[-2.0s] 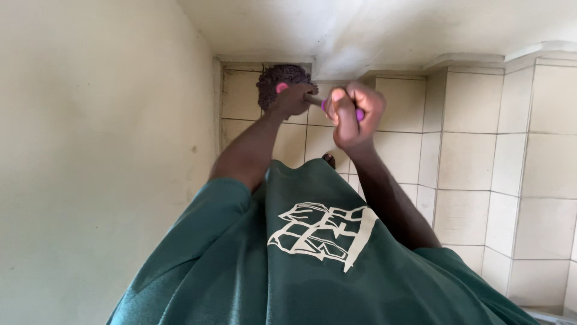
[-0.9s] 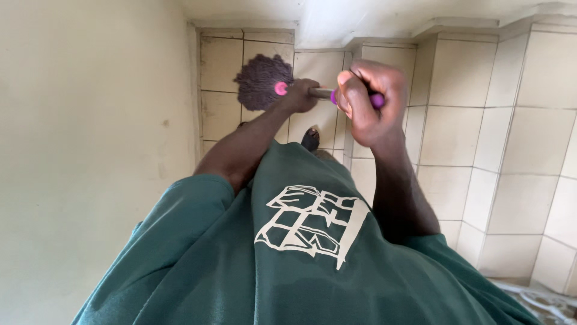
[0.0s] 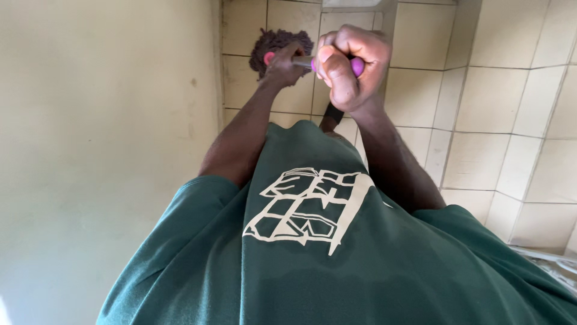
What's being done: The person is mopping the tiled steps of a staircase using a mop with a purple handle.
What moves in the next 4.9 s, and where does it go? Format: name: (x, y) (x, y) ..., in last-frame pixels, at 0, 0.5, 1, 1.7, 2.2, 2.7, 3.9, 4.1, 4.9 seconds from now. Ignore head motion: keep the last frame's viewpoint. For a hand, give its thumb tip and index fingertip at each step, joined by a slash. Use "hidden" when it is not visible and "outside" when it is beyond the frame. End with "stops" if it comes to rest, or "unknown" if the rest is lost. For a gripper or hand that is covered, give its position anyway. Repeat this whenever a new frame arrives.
string mop with purple handle: (299, 61) (282, 88) (405, 110) (363, 143) (301, 171) (397, 200) (432, 118) (428, 106) (351, 173)
left hand: (307, 63)/(301, 58) (281, 82)/(284, 80) (382, 101)/(384, 100) (356, 132)/(353, 128) (298, 146)/(300, 142) (384, 165)/(385, 165) (404, 109)/(408, 104) (400, 99)/(403, 96) (339, 144)/(329, 147)
right hand: (329, 48)/(349, 69) (313, 74)/(334, 98) (509, 119)/(512, 146) (436, 156)/(432, 178) (347, 217)/(365, 231) (489, 263)/(490, 284) (494, 152)/(488, 172) (505, 133)/(492, 159) (436, 208)/(439, 224)

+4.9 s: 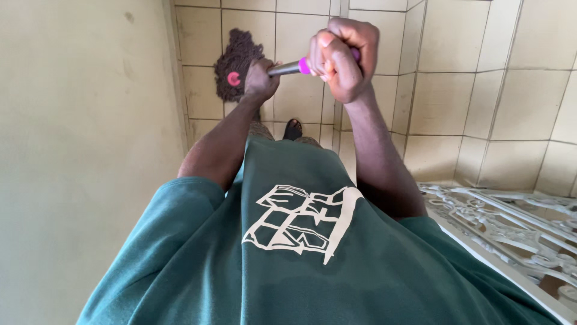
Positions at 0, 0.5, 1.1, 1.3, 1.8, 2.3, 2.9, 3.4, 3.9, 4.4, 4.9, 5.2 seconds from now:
string mop with purple handle: (278, 70) (180, 92) (141, 124) (136, 140) (149, 115) (160, 16) (157, 84) (169, 129) (253, 97) (256, 122) (309, 120) (309, 104)
left hand: (280, 64)/(273, 71) (227, 98)/(220, 96) (181, 94)/(178, 102) (182, 114)/(180, 113) (189, 108)/(188, 103) (195, 18)/(193, 14) (200, 78)/(199, 73) (238, 124)/(237, 119) (269, 84)/(263, 85) (264, 114)/(263, 113) (315, 111)/(315, 110) (310, 99)/(312, 91)
right hand: (329, 35)/(340, 65) (154, 144)/(183, 147) (93, 180)/(123, 178) (77, 194)/(112, 191) (78, 139)/(117, 130) (119, 37)/(142, 29) (81, 84)/(114, 106) (119, 157)/(152, 172) (267, 126)/(277, 144) (275, 124)/(289, 148) (319, 141)/(336, 165) (330, 131)/(344, 152)

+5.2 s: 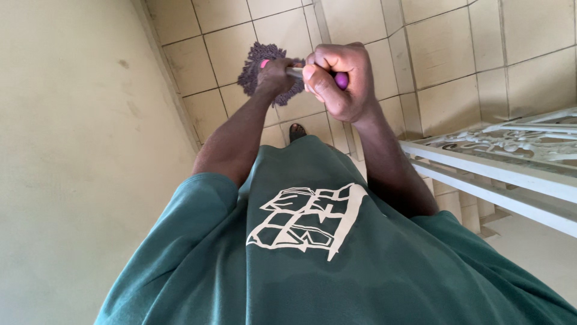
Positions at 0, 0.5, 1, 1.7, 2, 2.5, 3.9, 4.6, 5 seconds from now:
string mop with purple handle: (293, 71) (311, 107) (313, 116) (353, 99) (390, 107) (367, 66) (244, 160) (315, 201) (237, 229)
left hand: (298, 76)/(298, 69) (310, 104)/(308, 104) (327, 113)/(327, 106) (342, 99)/(338, 102) (374, 110)/(366, 110) (351, 65)/(352, 55) (252, 136)/(251, 139) (317, 172)/(309, 171) (248, 200)/(244, 194)
right hand: (309, 66)/(332, 86) (341, 86)/(359, 114) (306, 127)/(330, 152) (431, 64)/(437, 98) (474, 75)/(478, 109) (418, 80)/(427, 103) (242, 170)/(268, 184) (347, 236)/(366, 253) (240, 267)/(260, 278)

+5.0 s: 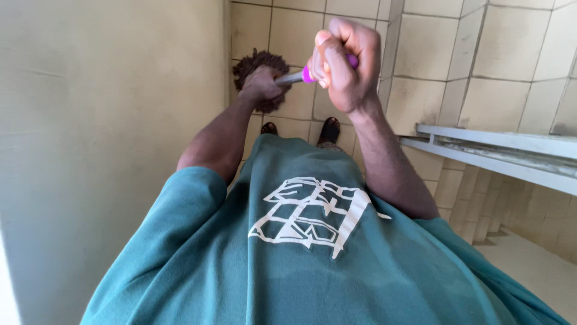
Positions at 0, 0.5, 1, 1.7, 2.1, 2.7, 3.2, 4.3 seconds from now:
string mop with purple handle: (283, 80) (297, 86) (341, 95) (322, 106) (400, 123) (451, 134) (422, 93) (435, 72)
left hand: (285, 89)/(281, 85) (306, 86)/(303, 92) (350, 103)/(342, 104) (317, 105)/(312, 106) (386, 115)/(370, 122) (411, 133)/(413, 130) (390, 97)/(392, 94) (403, 66)/(405, 65)
right hand: (326, 36)/(338, 66) (324, 41)/(342, 74) (371, 48)/(383, 83) (385, 89)/(400, 117) (511, 124)/(518, 156) outside/(566, 163) (531, 86)/(527, 122) (506, 98)/(499, 114)

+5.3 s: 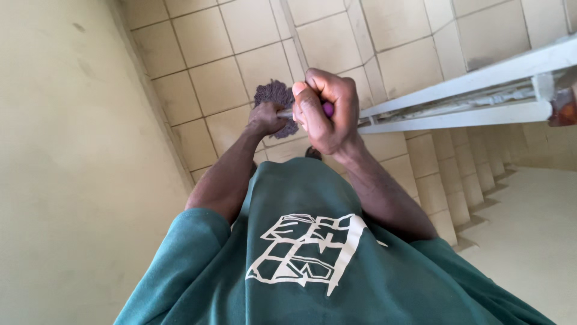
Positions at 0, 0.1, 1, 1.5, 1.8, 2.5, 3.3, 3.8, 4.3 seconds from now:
string mop with purple handle: (284, 114) (261, 118) (252, 126) (306, 115) (272, 120) (254, 125) (185, 123) (161, 158) (155, 93)
left hand: (289, 118)/(286, 115) (269, 121)/(268, 117) (269, 113)/(266, 117) (310, 117)/(308, 108) (272, 118)/(270, 113) (296, 123)/(292, 121) (210, 118)/(208, 116) (195, 148)/(195, 145) (187, 83)/(188, 88)
right hand: (299, 84)/(317, 111) (266, 94)/(287, 118) (228, 142)/(258, 154) (332, 94)/(350, 115) (297, 114)/(316, 126) (250, 134)/(279, 147) (154, 110)/(181, 124) (80, 161)/(117, 160) (59, 66)/(100, 67)

